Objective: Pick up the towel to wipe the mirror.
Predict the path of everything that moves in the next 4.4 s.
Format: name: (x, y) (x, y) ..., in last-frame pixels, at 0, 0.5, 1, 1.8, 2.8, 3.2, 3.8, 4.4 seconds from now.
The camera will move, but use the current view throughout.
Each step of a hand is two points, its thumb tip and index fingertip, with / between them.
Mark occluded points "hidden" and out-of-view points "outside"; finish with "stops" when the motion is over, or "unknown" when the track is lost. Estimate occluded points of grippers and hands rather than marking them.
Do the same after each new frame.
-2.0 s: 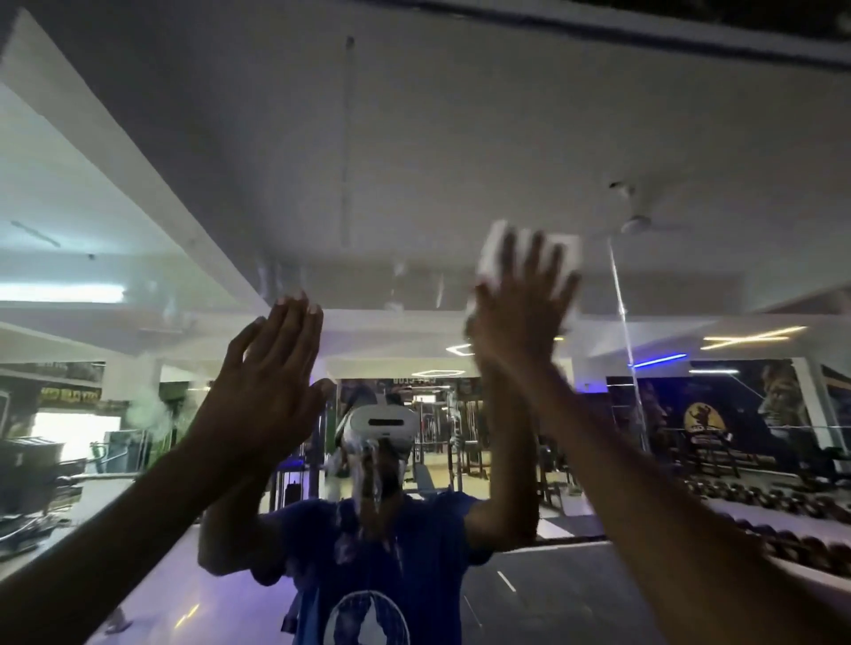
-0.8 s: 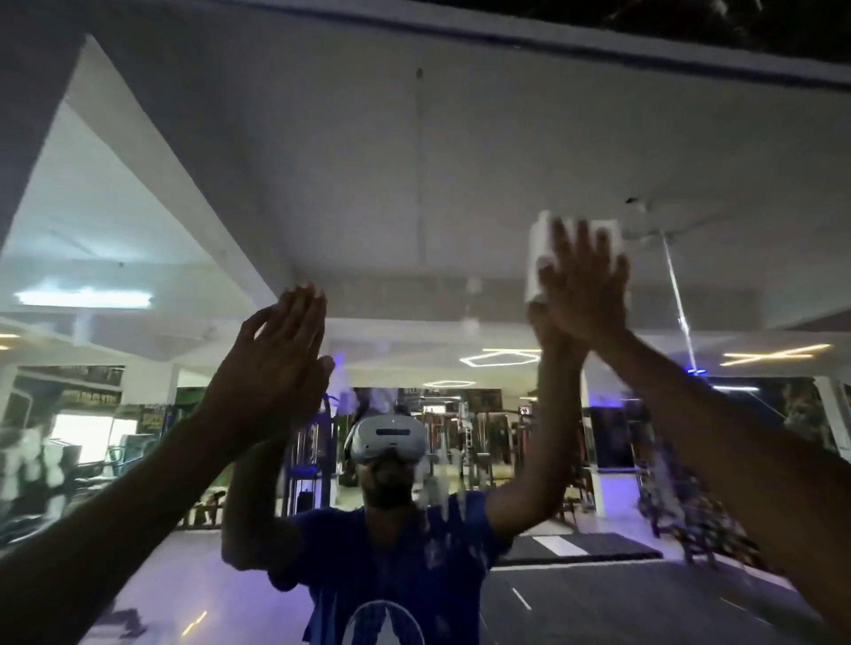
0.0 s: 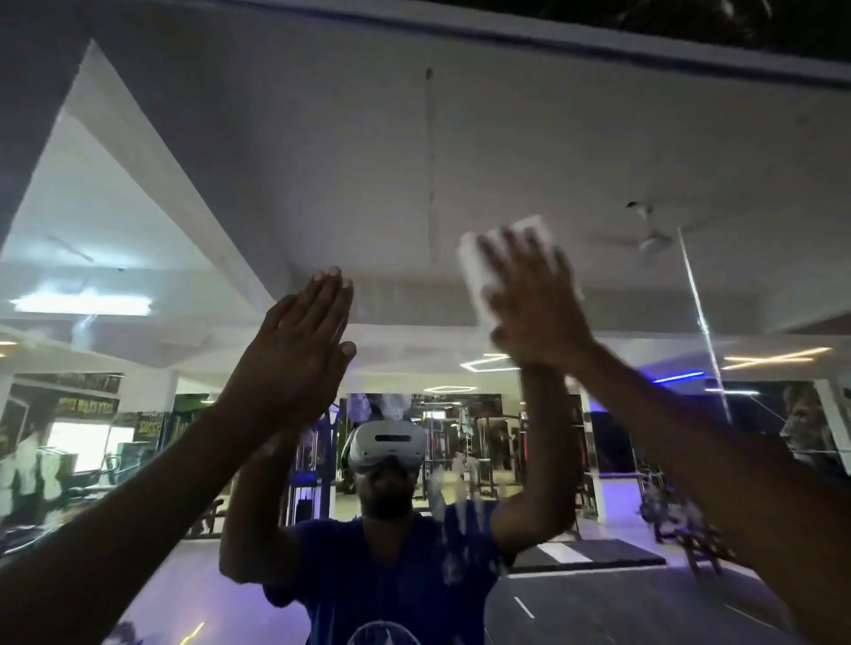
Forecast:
folded white paper towel: (519, 275) (575, 267) (548, 281) (560, 290) (579, 166) (478, 193) (487, 257) (580, 238)
left hand: (346, 342)/(342, 288) (348, 342)/(342, 288) (350, 342)/(342, 289) (348, 342)/(343, 290) (376, 189)/(351, 156) (389, 204)/(359, 162) (387, 206)/(360, 166) (339, 269)/(324, 223)
right hand: (480, 302)/(480, 240) (528, 270)/(553, 223) (492, 289)/(525, 238) (519, 305)/(523, 248) (544, 162)/(554, 132) (460, 202)/(453, 167) (450, 277)/(442, 220) (530, 233)/(560, 197)

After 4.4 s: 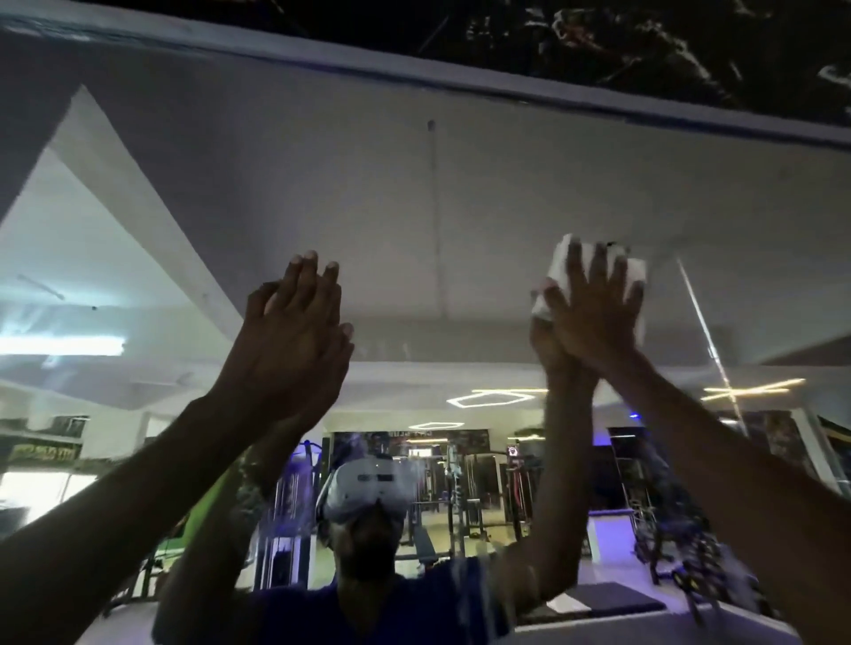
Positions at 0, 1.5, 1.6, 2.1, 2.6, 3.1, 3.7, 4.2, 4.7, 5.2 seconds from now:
folded white paper towel: (593, 289) (696, 320) (709, 387) (678, 406) (700, 434) (711, 426) (717, 478) (687, 461) (618, 442) (587, 417)
left hand: (343, 325)/(326, 274) (524, 405)/(486, 346) (535, 419)/(495, 360) (516, 478)/(488, 411) (459, 516)/(440, 440) (551, 578)/(524, 487) (583, 603)/(522, 516) (522, 632)/(507, 536) (334, 568)/(331, 475) (255, 558)/(263, 469)
right hand: (542, 284)/(568, 246) (663, 323)/(668, 278) (671, 384)/(682, 331) (629, 407)/(653, 354) (655, 434)/(671, 381) (667, 417)/(697, 380) (654, 475)/(684, 420) (635, 452)/(671, 405) (566, 426)/(594, 377) (538, 410)/(573, 362)

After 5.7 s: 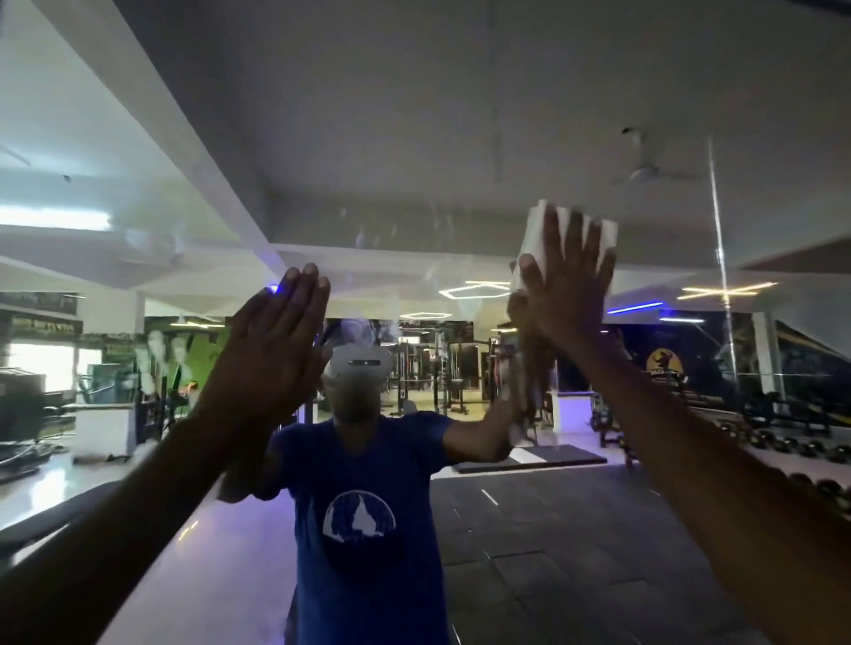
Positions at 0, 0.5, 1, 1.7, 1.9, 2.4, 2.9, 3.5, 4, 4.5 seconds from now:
folded white paper towel: (565, 257) (601, 371) (558, 384) (537, 509) (547, 348) (539, 356) (553, 345) (519, 351) (506, 427) (511, 468)
left hand: (323, 339)/(316, 281) (361, 362)/(337, 300) (386, 402)/(378, 344) (387, 412)/(379, 349) (388, 412)/(378, 350) (380, 419)/(374, 357) (376, 427)/(370, 365) (404, 402)/(390, 340) (398, 408)/(387, 345) (389, 416)/(383, 352)
right hand: (527, 254)/(558, 209) (562, 345)/(602, 312) (507, 383)/(547, 334) (479, 530)/(512, 459) (494, 353)/(540, 306) (484, 359)/(534, 312) (520, 337)/(560, 305) (467, 353)/(506, 305) (455, 449)/(475, 380) (472, 508)/(473, 435)

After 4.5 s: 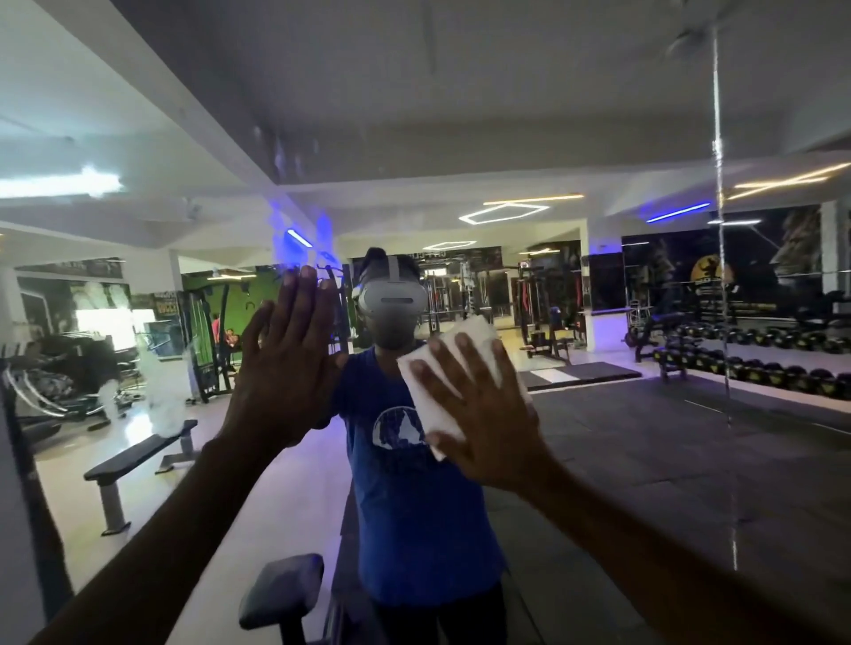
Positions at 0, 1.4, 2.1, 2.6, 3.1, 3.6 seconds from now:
folded white paper towel: (461, 386) (638, 335) (657, 209) (666, 265) (666, 338) (586, 415)
left hand: (333, 345)/(319, 283) (474, 359)/(453, 305) (501, 280)/(475, 224) (488, 287)/(468, 232) (464, 377)/(448, 323) (327, 471)/(294, 414)
right hand: (425, 425)/(420, 357) (603, 336)/(630, 284) (626, 229)/(627, 167) (634, 272)/(642, 216) (638, 349)/(656, 300) (558, 422)/(583, 372)

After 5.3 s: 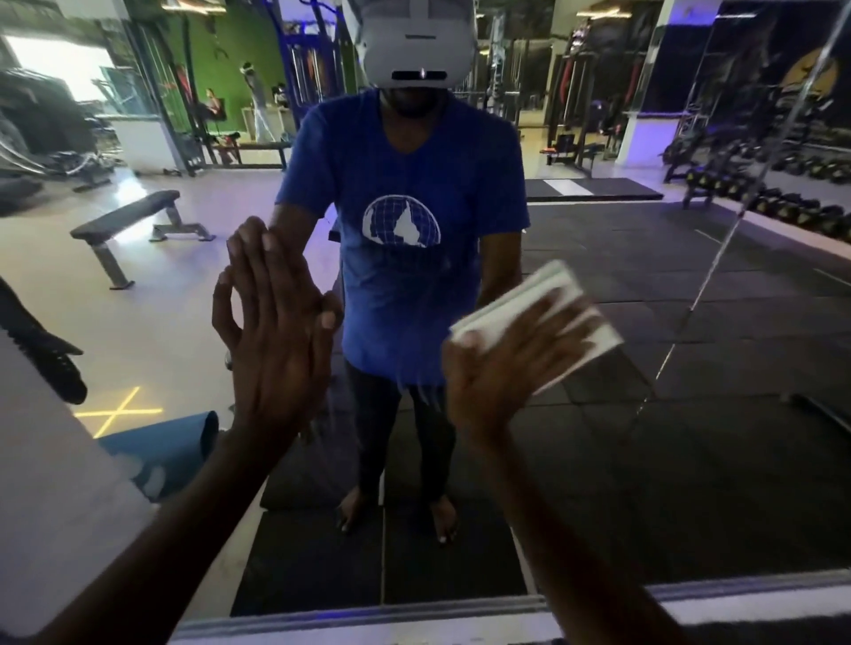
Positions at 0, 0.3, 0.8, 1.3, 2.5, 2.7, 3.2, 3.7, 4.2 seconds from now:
folded white paper towel: (536, 331) (601, 288) (498, 300) (345, 208) outside outside outside outside outside
left hand: (314, 298)/(254, 234) (304, 309)/(254, 243) (114, 298)/(15, 240) outside outside outside outside unknown
right hand: (488, 321)/(560, 296) (543, 295)/(616, 253) (439, 301)/(511, 254) (274, 196)/(373, 138) outside outside outside outside outside

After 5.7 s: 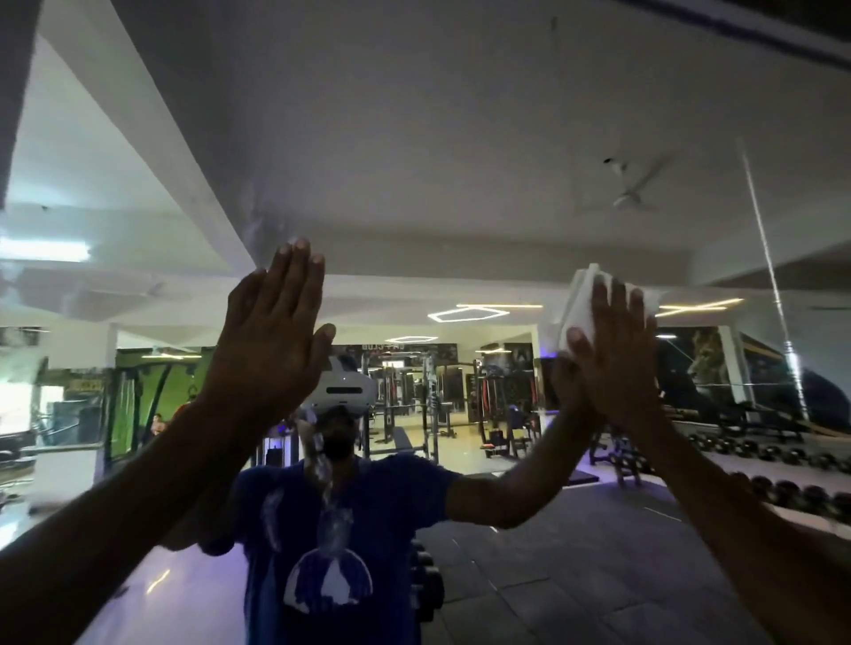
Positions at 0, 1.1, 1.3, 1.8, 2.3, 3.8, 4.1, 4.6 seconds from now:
folded white paper towel: (601, 323) (496, 413) (535, 392) (547, 330) (513, 374) (464, 282) (543, 242) (434, 413)
left hand: (328, 320)/(311, 256) (373, 356)/(357, 294) (363, 360)/(352, 300) (361, 362)/(349, 302) (357, 367)/(349, 303) (292, 323)/(267, 254) (293, 333)/(278, 269) (308, 349)/(288, 284)
right hand: (574, 317)/(599, 282) (443, 442)/(470, 369) (509, 404)/(509, 338) (515, 351)/(532, 289) (466, 394)/(504, 334) (393, 310)/(435, 239) (509, 254)/(529, 205) (378, 402)/(415, 325)

